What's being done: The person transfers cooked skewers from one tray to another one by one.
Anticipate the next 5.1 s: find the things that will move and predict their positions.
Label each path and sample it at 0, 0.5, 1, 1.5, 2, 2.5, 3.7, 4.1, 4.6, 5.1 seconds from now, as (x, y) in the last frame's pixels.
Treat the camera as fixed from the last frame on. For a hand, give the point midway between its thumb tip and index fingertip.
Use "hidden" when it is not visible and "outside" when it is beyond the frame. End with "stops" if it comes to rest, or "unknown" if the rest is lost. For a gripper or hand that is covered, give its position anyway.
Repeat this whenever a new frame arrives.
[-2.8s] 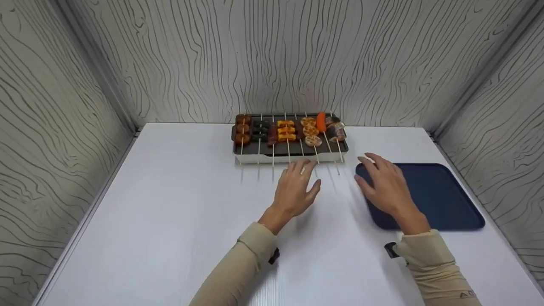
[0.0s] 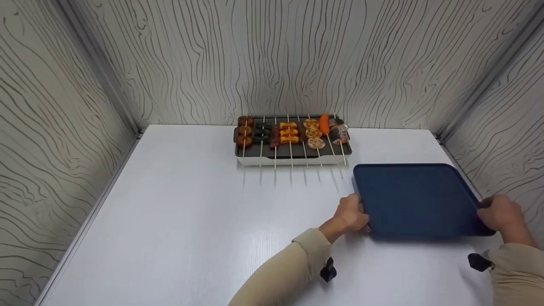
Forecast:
dark blue tray: (416, 201) (404, 200) (385, 200) (366, 202) (337, 202) (312, 204) (300, 211) stops
left hand: (370, 221) (354, 221) (336, 222) (315, 224) (287, 223) (263, 224) (254, 230) (253, 210) stops

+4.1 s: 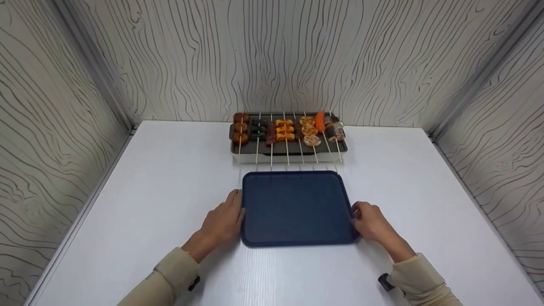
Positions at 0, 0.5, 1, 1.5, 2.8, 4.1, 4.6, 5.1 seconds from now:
dark fish chunk skewer: (334, 131) (334, 131) (334, 131) (334, 131) (334, 130) (344, 131) (358, 131) (369, 143)
right hand: (359, 224) (358, 225) (358, 225) (370, 189) (344, 155) (356, 156) (369, 159) (382, 175)

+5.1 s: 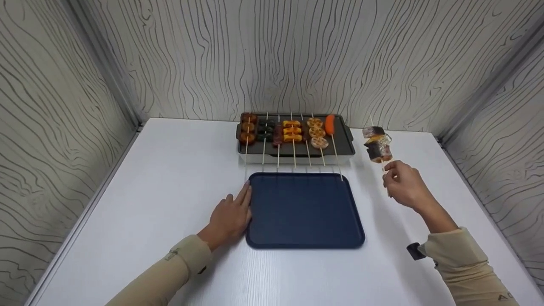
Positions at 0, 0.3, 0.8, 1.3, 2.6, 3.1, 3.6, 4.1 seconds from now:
dark fish chunk skewer: (378, 147) (379, 160) (371, 181) (358, 195) (352, 197) stops
right hand: (391, 180) (393, 194) (385, 215) (372, 228) (365, 234) stops

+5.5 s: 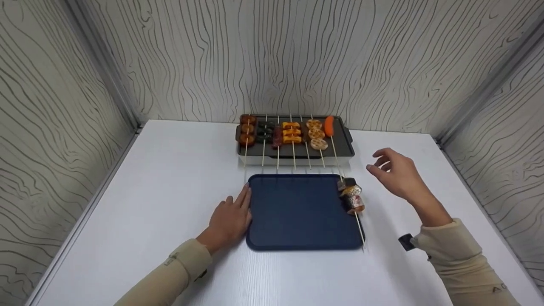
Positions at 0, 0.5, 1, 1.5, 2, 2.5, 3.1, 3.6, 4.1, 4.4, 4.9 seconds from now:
orange sausage skewer: (329, 127) (329, 127) (329, 127) (329, 127) (331, 124) (338, 120) (351, 120) (361, 131) (359, 148) (354, 160) (346, 175)
right hand: (376, 169) (355, 155) (341, 168) (341, 171) (344, 170) (352, 169) (362, 175) (373, 191) (375, 209) (372, 221) (368, 235)

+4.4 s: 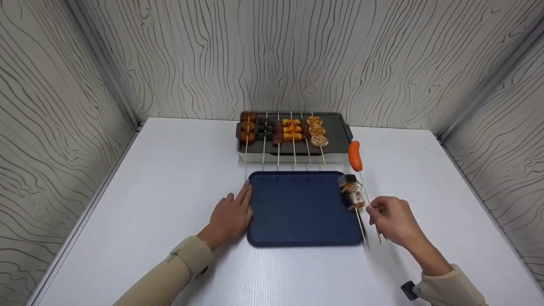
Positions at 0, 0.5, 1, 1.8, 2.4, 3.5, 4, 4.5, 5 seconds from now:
orange sausage skewer: (354, 156) (347, 171) (339, 179) (334, 182) stops
right hand: (373, 217) (369, 231) (362, 236) (358, 239) (356, 238) (352, 240) (351, 240) (350, 238) (356, 232)

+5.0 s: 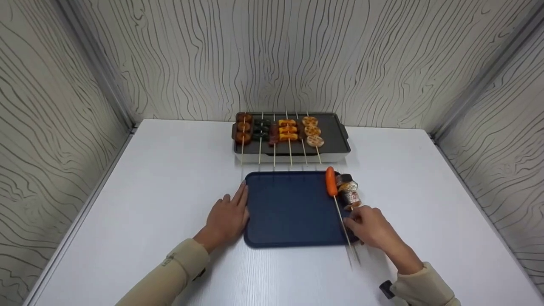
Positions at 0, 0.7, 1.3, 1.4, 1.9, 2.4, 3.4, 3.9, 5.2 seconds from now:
lotus root slice skewer: (312, 131) (312, 131) (312, 131) (312, 131) (312, 131) (313, 132) (326, 130) (334, 142) (331, 182)
right hand: (353, 231) (356, 173) (333, 160) (330, 162) (325, 163) (325, 164) (339, 168) (349, 184) (344, 226)

